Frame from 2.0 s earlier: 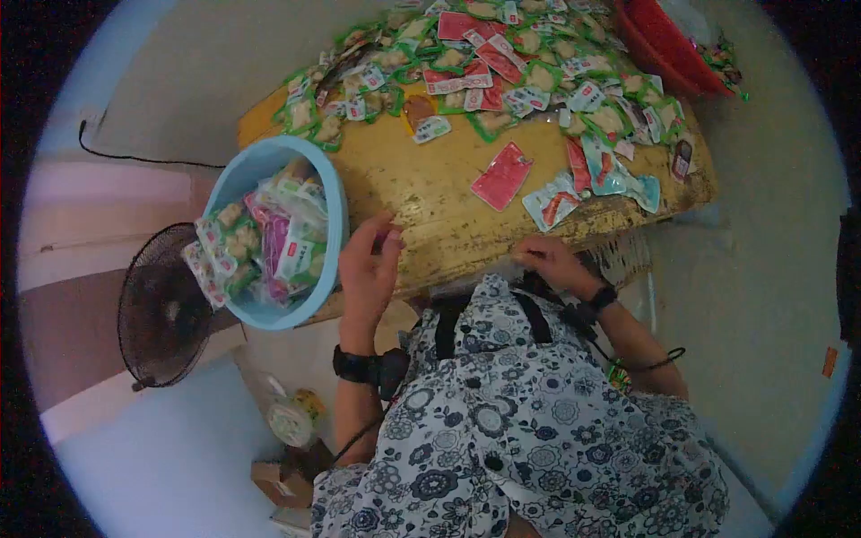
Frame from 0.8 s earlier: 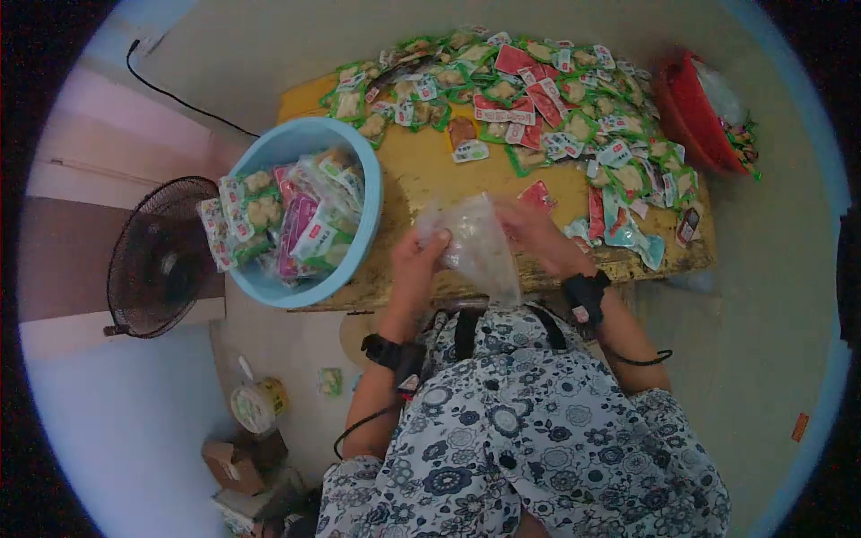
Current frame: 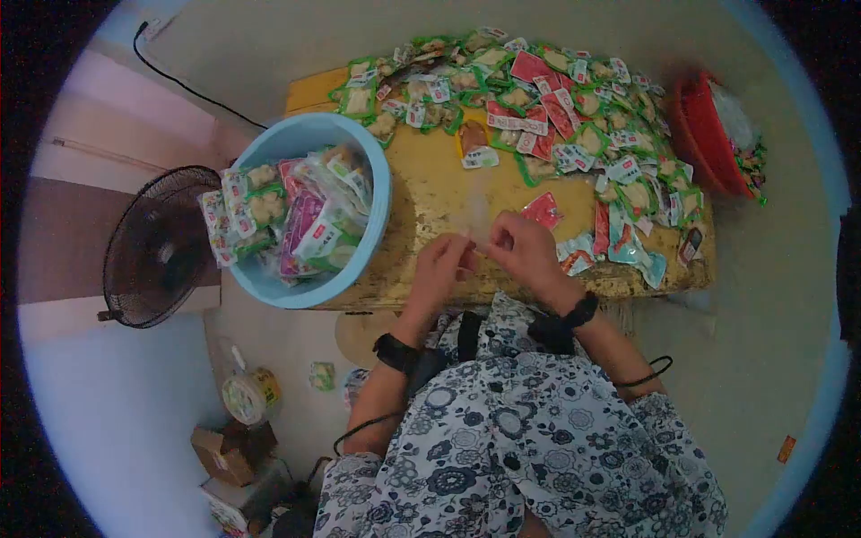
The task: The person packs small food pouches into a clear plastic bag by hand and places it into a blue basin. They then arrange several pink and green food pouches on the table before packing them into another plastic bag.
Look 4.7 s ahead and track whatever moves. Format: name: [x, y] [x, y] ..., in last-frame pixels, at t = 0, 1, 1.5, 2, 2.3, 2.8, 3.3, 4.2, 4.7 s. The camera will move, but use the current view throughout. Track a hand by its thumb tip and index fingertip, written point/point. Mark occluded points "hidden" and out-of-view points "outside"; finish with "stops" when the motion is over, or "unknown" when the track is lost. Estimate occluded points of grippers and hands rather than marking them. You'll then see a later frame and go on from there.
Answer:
clear plastic bag: [476, 229] [433, 282] [451, 262] [456, 251] [453, 250] [444, 257] [445, 255] [439, 256] [449, 246]
pink food pouch: [540, 213] [540, 213] [540, 213] [540, 213] [540, 213] [548, 226] [580, 178] [559, 199] [504, 231]
left hand: [465, 237]/[472, 250] [413, 257]/[417, 266] [446, 245]/[450, 252] [450, 242]/[445, 248] [459, 248]/[447, 249] [443, 248]/[443, 250] [447, 250]/[447, 254] [442, 253]/[443, 260] [456, 250]/[453, 253]
right hand: [486, 245]/[499, 240] [429, 296]/[414, 293] [479, 240]/[480, 243] [467, 238]/[471, 241] [470, 227]/[473, 231] [559, 275]/[543, 254] [585, 204]/[574, 188] [567, 205]/[575, 194] [528, 243]/[533, 240]

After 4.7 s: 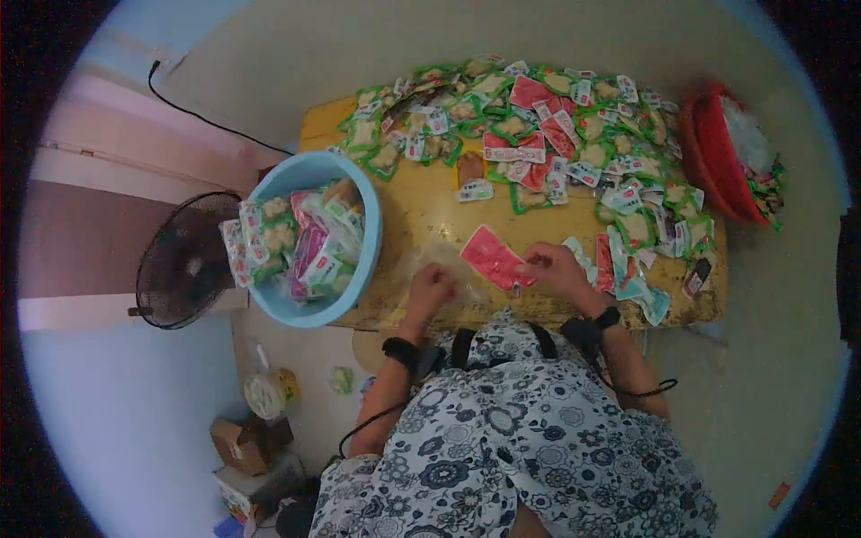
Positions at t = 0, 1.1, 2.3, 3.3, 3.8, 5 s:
clear plastic bag: [447, 272] [496, 279] [465, 270] [457, 286] [462, 270] [465, 291]
pink food pouch: [495, 258] [498, 281] [455, 272] [459, 291] [468, 279] [470, 299]
left hand: [452, 276]/[451, 279] [473, 261]/[471, 250] [492, 270]/[499, 257] [518, 281]/[520, 273] [540, 283]/[546, 273] [451, 282]/[455, 279]
right hand: [520, 269]/[525, 266] [517, 272]/[518, 268] [497, 270]/[494, 266] [510, 274]/[508, 272] [522, 280]/[522, 279] [510, 276]/[507, 273]

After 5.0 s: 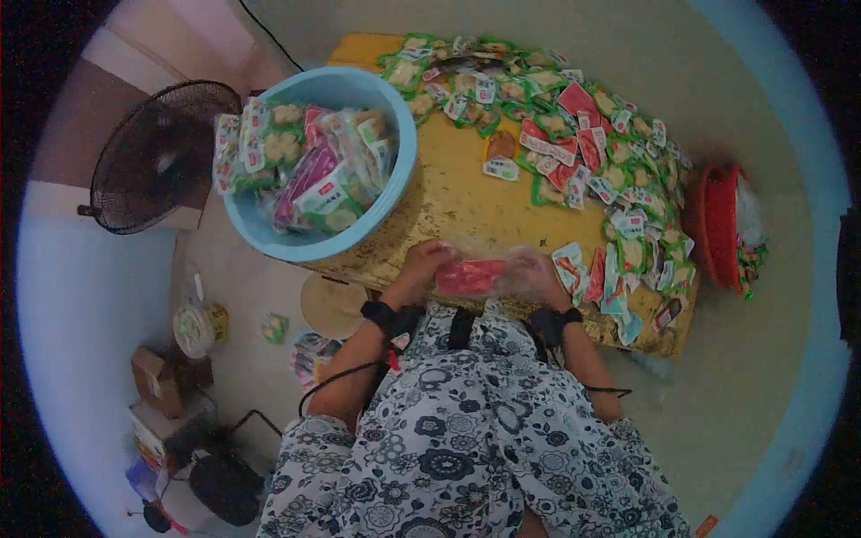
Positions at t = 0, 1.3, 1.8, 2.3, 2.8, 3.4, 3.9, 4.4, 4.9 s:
clear plastic bag: [484, 270] [493, 243] [509, 233] [586, 263] [586, 263] [545, 271] [514, 257] [506, 253] [502, 255]
pink food pouch: [471, 277] [467, 259] [480, 255] [521, 277] [521, 277] [521, 277] [521, 277] [521, 277] [496, 275]
pink food pouch: [557, 169] [555, 170] [571, 187] [530, 252] [538, 264] [559, 239] [556, 280] [543, 283] [484, 241]
left hand: [452, 254]/[456, 252] [426, 233]/[419, 218] [445, 226]/[440, 210] [506, 257]/[514, 231] [540, 274]/[534, 274] [548, 265]/[545, 256] [524, 272]/[507, 267] [520, 275]/[513, 267] [531, 281]/[528, 275]
right hand: [509, 265]/[505, 261] [561, 175]/[550, 182] [586, 211]/[584, 208] [573, 252]/[560, 257] [577, 255]/[563, 247] [590, 266]/[583, 267] [582, 298]/[576, 296] [569, 292]/[568, 301] [516, 257]/[515, 250]

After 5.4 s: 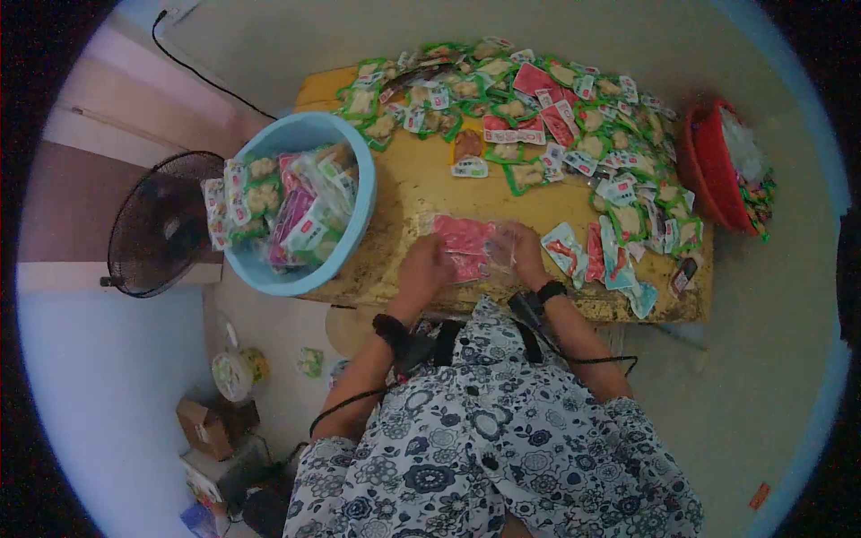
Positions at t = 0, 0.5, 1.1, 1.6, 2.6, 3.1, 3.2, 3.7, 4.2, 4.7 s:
pink food pouch: [514, 130] [514, 130] [514, 130] [508, 150] [512, 271] [526, 306] [533, 313] [581, 270] [550, 233] [540, 243]
left hand: [451, 264]/[445, 244] [437, 267]/[437, 239] [433, 269]/[435, 235] [435, 267]/[432, 237] [503, 284]/[503, 279] [506, 315]/[510, 300] [519, 321]/[521, 306] [519, 280]/[514, 278] [520, 262]/[504, 249] [521, 262]/[511, 260]
right hand: [501, 231]/[494, 228] [520, 216]/[517, 211] [543, 136]/[548, 132] [534, 146]/[533, 147] [535, 267]/[528, 255] [549, 303]/[546, 292] [551, 305]/[545, 293] [600, 252]/[600, 247] [574, 246]/[574, 242] [557, 258]/[566, 240]

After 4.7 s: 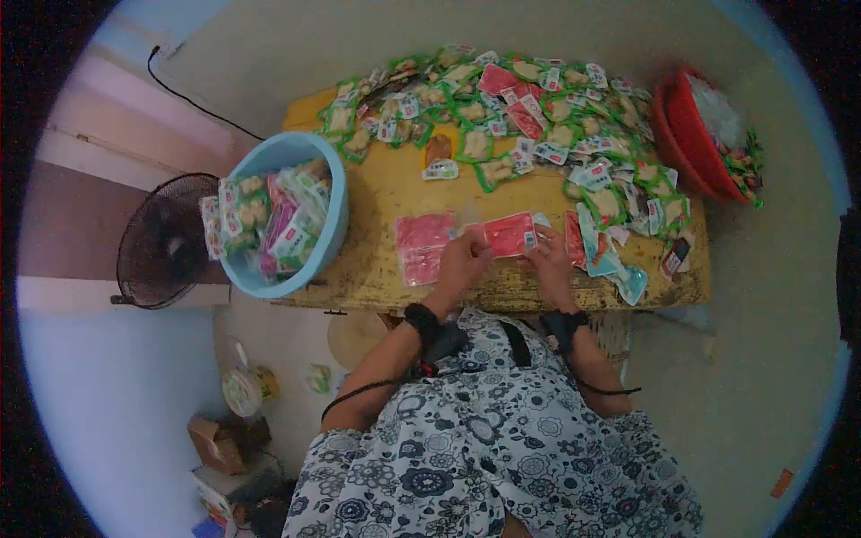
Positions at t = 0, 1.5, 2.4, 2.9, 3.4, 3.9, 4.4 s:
pink food pouch: [422, 266] [406, 261] hidden hidden hidden [402, 261] [399, 265]
pink food pouch: [513, 234] [431, 226] [431, 229] [430, 222] stops
pink food pouch: [499, 81] [499, 81] [495, 81] [505, 75] [506, 221] [480, 302] [499, 257]
left hand: [490, 252]/[480, 251] [460, 255]/[460, 252] [448, 254]/[449, 250] [450, 244]/[450, 245] [449, 245]/[451, 248] [453, 249]/[451, 249] [450, 252]/[449, 247]
right hand: [529, 246]/[538, 228] [476, 234]/[475, 232] [509, 76]/[504, 64] [510, 65]/[513, 64] [520, 208]/[520, 207] [495, 305]/[486, 297] [516, 259]/[512, 243]

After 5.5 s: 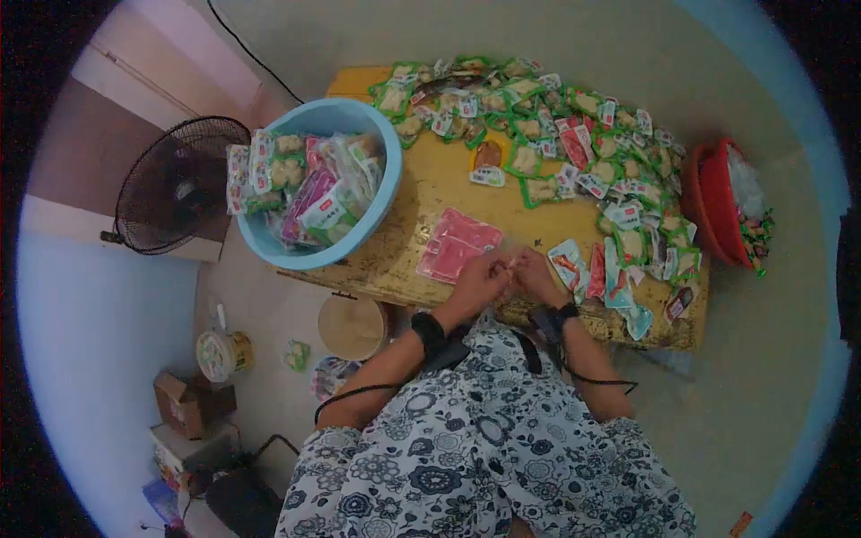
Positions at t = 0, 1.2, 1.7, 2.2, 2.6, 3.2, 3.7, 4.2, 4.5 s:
pink food pouch: [468, 230] [470, 232] [471, 229] [469, 233] [471, 231] [471, 233] [463, 233] [450, 233] [447, 232]
pink food pouch: [577, 145] [576, 141] [574, 135] [594, 160] [577, 260] [533, 280] [521, 264] [506, 275] [463, 241]
left hand: [509, 272]/[509, 266] [483, 258]/[484, 257] [483, 259]/[485, 258] [483, 260]/[482, 263] [488, 266]/[485, 265] [492, 268]/[492, 261] [484, 263]/[484, 257] [492, 264]/[492, 258] [488, 265]/[491, 255]
right hand: [507, 265]/[509, 263] [585, 166]/[592, 155] [574, 158]/[586, 150] [609, 166]/[604, 164] [575, 276]/[575, 254] [540, 283]/[545, 266] [522, 256]/[522, 259] [498, 255]/[501, 260] [498, 243]/[493, 237]

